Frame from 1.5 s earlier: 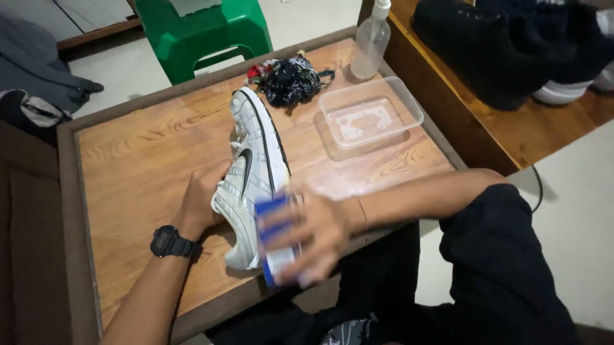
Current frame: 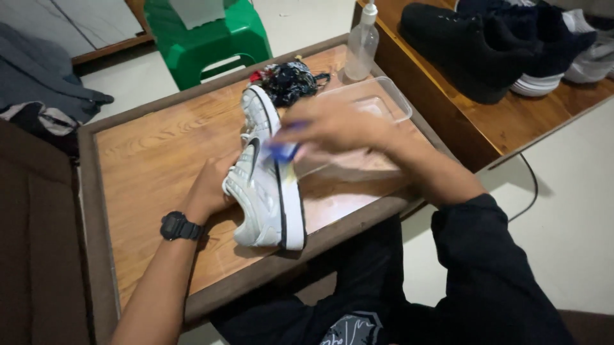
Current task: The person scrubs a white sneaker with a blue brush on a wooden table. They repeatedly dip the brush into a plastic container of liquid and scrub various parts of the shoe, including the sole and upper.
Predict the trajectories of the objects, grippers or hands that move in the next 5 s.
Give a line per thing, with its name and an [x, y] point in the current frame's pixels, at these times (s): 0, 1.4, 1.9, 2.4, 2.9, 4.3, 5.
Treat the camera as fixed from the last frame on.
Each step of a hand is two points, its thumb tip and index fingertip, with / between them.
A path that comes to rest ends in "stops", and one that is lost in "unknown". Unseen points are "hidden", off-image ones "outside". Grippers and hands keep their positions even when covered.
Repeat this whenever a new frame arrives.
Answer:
white sneaker: [267, 174] [261, 170] [265, 174] [264, 172] [266, 174] [264, 171] [267, 161]
blue brush: [286, 142] [279, 190] [289, 193] [283, 181] [292, 190] [284, 182] [280, 207]
right hand: [296, 151]/[270, 139] [301, 212]/[269, 217] [309, 229]/[278, 219] [299, 209]/[267, 197] [309, 220]/[275, 206] [303, 215]/[275, 205] [313, 247]/[278, 235]

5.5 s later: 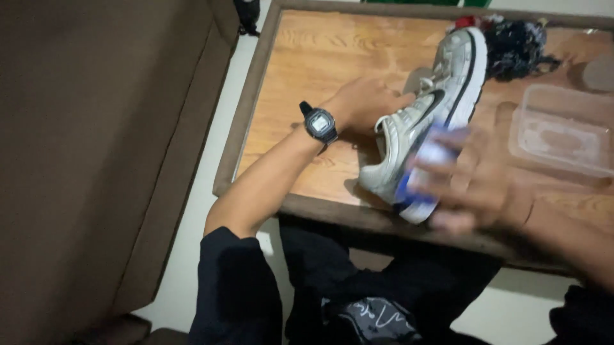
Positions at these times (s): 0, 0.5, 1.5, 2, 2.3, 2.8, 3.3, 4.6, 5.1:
white sneaker: [427, 120] [431, 119] [420, 121] [419, 120] [426, 124] [422, 125] [418, 120] [412, 114] [415, 118]
blue brush: [431, 168] [439, 141] [455, 154] [461, 138] [603, 109] [572, 123] [445, 174] [452, 135] [471, 134]
clear plastic container: [566, 131] [566, 131] [566, 131] [566, 131] [566, 131] [581, 126] [594, 114] stops
left hand: [394, 112]/[401, 98] [393, 114]/[403, 101] [388, 122]/[397, 106] [384, 121]/[387, 108] [393, 116]/[394, 104] [384, 120]/[386, 105] [387, 125]/[392, 107] [395, 123]/[400, 104] [390, 124]/[396, 105]
right hand: [429, 219]/[409, 185] [436, 186]/[419, 153] [450, 207]/[435, 175] [497, 182]/[441, 143] [596, 125]/[591, 85] [562, 136]/[561, 114] [455, 217]/[419, 202] [435, 179]/[412, 154] [450, 181]/[420, 149]

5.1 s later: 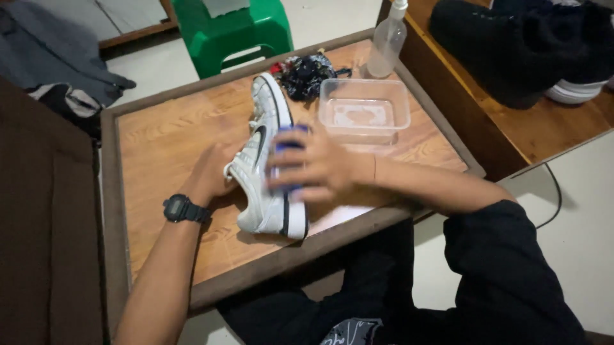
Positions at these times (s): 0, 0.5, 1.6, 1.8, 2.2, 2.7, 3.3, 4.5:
white sneaker: [269, 160] [270, 161] [281, 156] [284, 155] [285, 154] [286, 152] [288, 156] [269, 157]
blue brush: [290, 158] [299, 137] [382, 103] [379, 105] [386, 106] [386, 98] [272, 163] [283, 164]
clear plastic container: [364, 107] [364, 107] [368, 108] [373, 106] [380, 102] [384, 97] [388, 101] [388, 101]
left hand: [251, 175]/[249, 158] [251, 174]/[249, 157] [251, 171]/[253, 154] [251, 172]/[255, 153] [254, 172]/[254, 154] [253, 172]/[255, 153] [260, 161]/[263, 145] [252, 163]/[254, 154]
right hand: [295, 199]/[265, 186] [300, 164]/[275, 152] [362, 88]/[369, 81] [366, 99]/[368, 86] [376, 91]/[393, 90] [370, 96]/[381, 80] [297, 187]/[275, 186] [290, 189]/[275, 175]

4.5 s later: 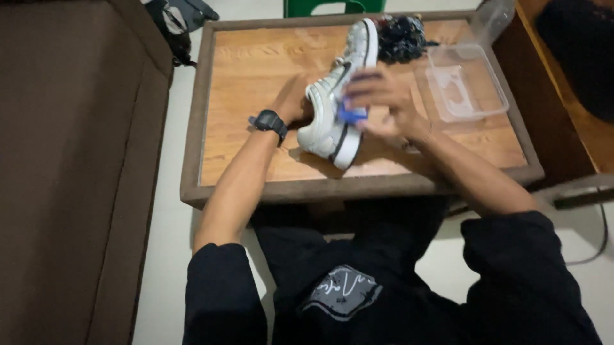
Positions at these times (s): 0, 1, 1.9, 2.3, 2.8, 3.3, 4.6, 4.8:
blue brush: [356, 99] [369, 79] [376, 77] [368, 82] [365, 86] [364, 83] [362, 79] [361, 94]
left hand: [321, 98]/[326, 91] [322, 98]/[335, 79] [318, 101]/[329, 85] stops
right hand: [354, 125]/[346, 107] [364, 109]/[358, 83] [366, 109]/[364, 90] [362, 115]/[362, 97] [365, 123]/[361, 105] [362, 118]/[360, 102] [352, 115]/[350, 87] [361, 127]/[356, 104]

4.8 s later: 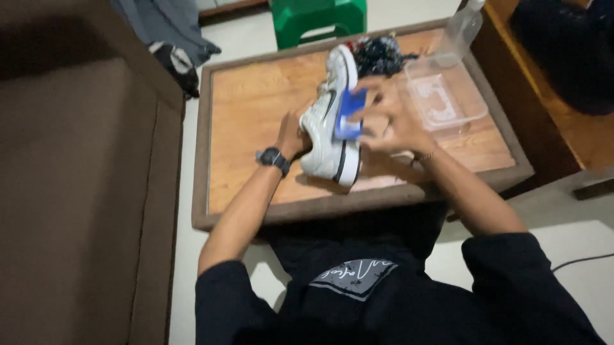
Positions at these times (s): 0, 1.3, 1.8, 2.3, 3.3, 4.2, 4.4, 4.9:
blue brush: [351, 113] [345, 104] [346, 102] [347, 93] [349, 91] [341, 102] [340, 113] [343, 107]
left hand: [322, 127]/[321, 109] [316, 128]/[310, 114] [316, 126]/[312, 113] [316, 126]/[307, 121] [314, 123]/[308, 118] [314, 124]/[308, 118] [312, 128]/[305, 120] [312, 123]/[307, 115]
right hand: [356, 143]/[348, 122] [350, 135]/[341, 119] [350, 134]/[343, 116] [350, 124]/[342, 108] [350, 119]/[344, 107] [345, 131]/[332, 106] [347, 141]/[331, 119] [350, 133]/[336, 112]

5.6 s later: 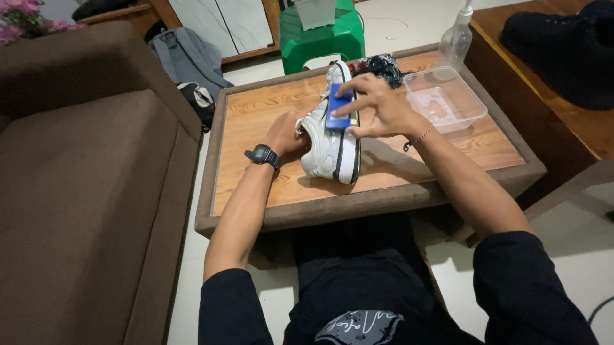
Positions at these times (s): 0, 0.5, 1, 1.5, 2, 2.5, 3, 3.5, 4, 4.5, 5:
blue brush: [340, 106] [341, 98] [339, 95] [341, 94] [351, 93] [431, 103] [351, 103] [338, 129] [336, 125] [336, 120] [340, 115]
right hand: [345, 130]/[335, 119] [344, 123]/[335, 109] [344, 122]/[334, 106] [344, 121]/[331, 98] [347, 108]/[348, 80] [424, 104]/[438, 95] [357, 113]/[344, 100] [339, 152]/[324, 134] [339, 142]/[320, 131] [341, 140]/[331, 131] [340, 137]/[329, 121]

